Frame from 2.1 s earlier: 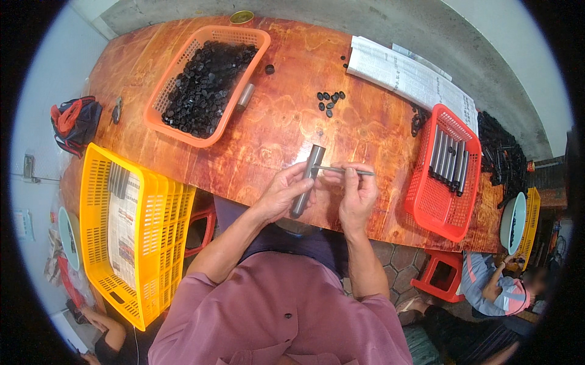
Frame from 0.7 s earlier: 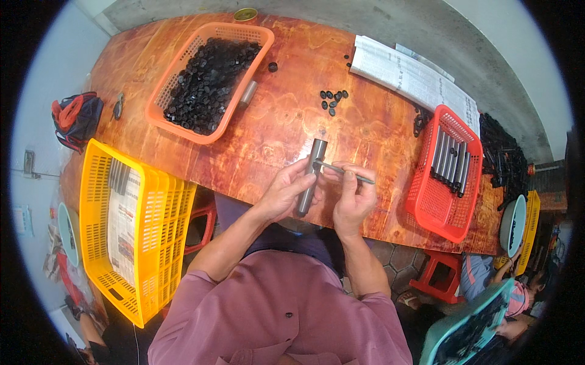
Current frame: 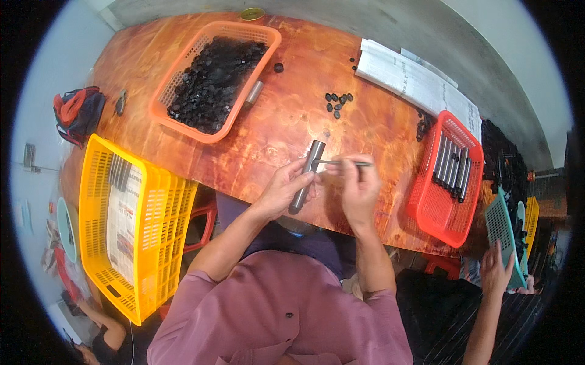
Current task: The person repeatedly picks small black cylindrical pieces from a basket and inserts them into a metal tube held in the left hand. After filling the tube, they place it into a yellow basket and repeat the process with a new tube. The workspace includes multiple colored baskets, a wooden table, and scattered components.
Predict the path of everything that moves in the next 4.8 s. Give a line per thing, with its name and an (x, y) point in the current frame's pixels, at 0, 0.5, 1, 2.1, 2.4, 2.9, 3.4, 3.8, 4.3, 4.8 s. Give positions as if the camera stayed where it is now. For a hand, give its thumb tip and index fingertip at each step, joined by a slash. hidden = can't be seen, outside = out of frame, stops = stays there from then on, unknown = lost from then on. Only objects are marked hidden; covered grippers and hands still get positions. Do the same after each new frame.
gray metal tube: (307, 176) (309, 179) (310, 178) (307, 171) (306, 170) (304, 160) (292, 155) (283, 153) (276, 154) (263, 185)
thin metal pick tool: (346, 163) (348, 167) (341, 172) hidden hidden (393, 165) stops
left hand: (313, 173)/(319, 163) (313, 172)/(324, 169) (316, 176)/(320, 162) (305, 164)/(313, 159) (304, 163)/(315, 154) (309, 165)/(316, 150) (307, 153)/(306, 153) (294, 147)/(297, 161) (297, 139)/(288, 157) (294, 165)/(278, 182)
right hand: (345, 160)/(342, 158) (351, 164)/(345, 162) (334, 170)/(334, 166) (388, 165)/(396, 155) (387, 170)/(393, 159) (383, 168)/(388, 160) (351, 173)/(352, 169) (349, 173)/(350, 170) stops

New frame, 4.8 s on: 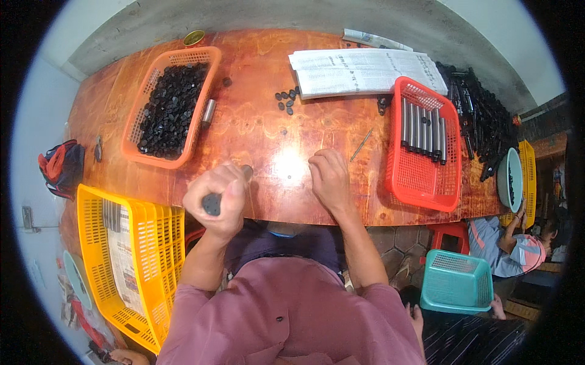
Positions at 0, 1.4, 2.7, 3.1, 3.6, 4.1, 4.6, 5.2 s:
gray metal tube: (221, 194) (275, 180) (276, 181) (277, 183) (279, 183) (276, 183) stops
thin metal pick tool: (362, 145) (362, 145) (343, 145) (310, 156) (302, 163) (297, 167) (295, 174) (322, 166)
left hand: (244, 169)/(235, 189) (245, 143)/(266, 146) (260, 154)/(276, 147) stops
right hand: (314, 165)/(314, 161) (285, 195)/(280, 185) (350, 148)/(346, 141) (314, 153)/(311, 151) (303, 161)/(298, 156) (298, 165)/(293, 163) (295, 172)/(291, 169) (320, 166)/(316, 161)

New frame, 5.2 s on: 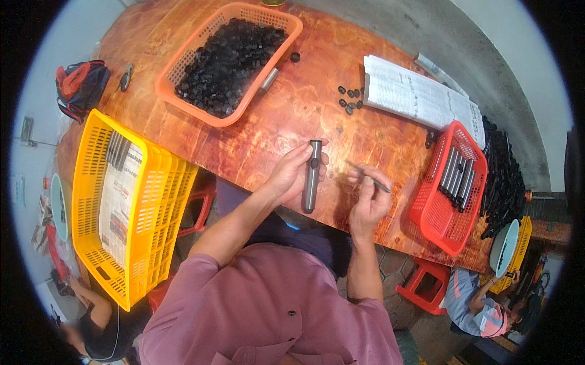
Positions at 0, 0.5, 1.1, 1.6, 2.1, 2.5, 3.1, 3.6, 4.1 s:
gray metal tube: (312, 176) (309, 163) (304, 158) (302, 140) (314, 165) stops
thin metal pick tool: (368, 177) (397, 172) stops
small black oval piece: (349, 110) (349, 110) (349, 110) (349, 110) (349, 110) (349, 110) (343, 144) (344, 150) (343, 154)
left hand: (309, 146)/(325, 143) (305, 132)/(321, 158) (310, 149)/(311, 162) (297, 115)/(308, 136) (294, 126)/(314, 135) (303, 138)/(317, 135) (305, 139)/(320, 132) (308, 145)/(320, 135) (310, 147)/(320, 136)
right hand: (366, 176)/(364, 171) (396, 178)/(397, 166) (391, 178)/(395, 168) (392, 176)/(395, 166) (394, 177)/(398, 167) (354, 145)/(356, 130) (347, 151)/(347, 138) (343, 155)/(346, 144) (345, 159)/(347, 150)

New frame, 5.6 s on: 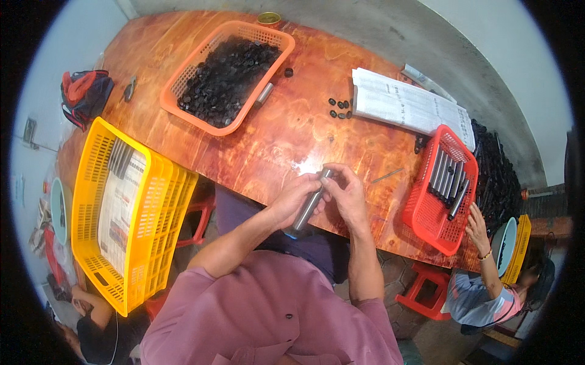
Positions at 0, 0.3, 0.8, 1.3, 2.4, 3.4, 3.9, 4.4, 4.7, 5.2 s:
gray metal tube: (312, 201) (312, 205) (312, 205) (314, 205) (309, 196) (303, 179) (308, 195) (308, 171) (310, 175) (310, 177)
left hand: (317, 181)/(325, 181) (317, 185)/(322, 200) (320, 185)/(326, 202) (318, 189)/(325, 205) (318, 192)/(321, 197) (311, 186)/(313, 169) (316, 189)/(317, 200) (306, 181)/(312, 163) (305, 181)/(313, 166) (308, 186)/(312, 169)
right hand: (323, 180)/(325, 167) (325, 183)/(328, 170) (324, 186)/(326, 174) (329, 185)/(330, 172) (331, 182)/(331, 171) (328, 170)/(327, 166) (330, 169)/(329, 172) (329, 174)/(327, 165) (329, 180)/(329, 171) (327, 184)/(328, 177)

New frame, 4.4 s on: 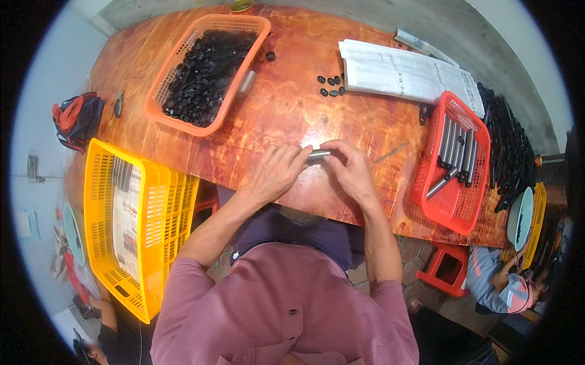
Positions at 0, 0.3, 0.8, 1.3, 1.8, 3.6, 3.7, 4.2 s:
gray metal tube: (304, 157) (308, 162) (307, 163) (306, 165) (305, 172) (113, 181) (124, 176) (139, 172)
left hand: (304, 168)/(308, 149) (303, 169)/(309, 152) (307, 173)/(308, 155) (305, 174)/(307, 157) (302, 181)/(304, 165) (111, 183)/(106, 188) (121, 178)/(117, 184) (142, 182)/(135, 184)
right hand: (327, 158)/(325, 148) (328, 164)/(327, 155) (327, 169)/(327, 161) (310, 133)/(318, 128) (317, 138)/(320, 132) (333, 125)/(337, 130) stops

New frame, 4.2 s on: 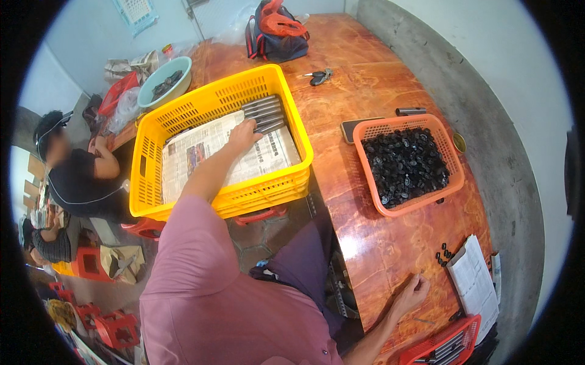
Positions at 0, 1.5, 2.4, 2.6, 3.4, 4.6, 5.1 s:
gray metal tube: (267, 129) (268, 126) (269, 125) (270, 126) hidden hidden (286, 149)
left hand: (260, 137)/(253, 130) (268, 132)/(266, 123) (269, 130)/(267, 114) (274, 131)/(267, 113) (268, 126)/(263, 107) (325, 151)/(333, 132) (378, 293)/(389, 291)
right hand: (418, 275)/(415, 279) (418, 276)/(415, 280) (417, 276)/(415, 279) (416, 277)/(415, 280) (410, 274)/(409, 276) (420, 361)/outside (416, 351)/(421, 358)

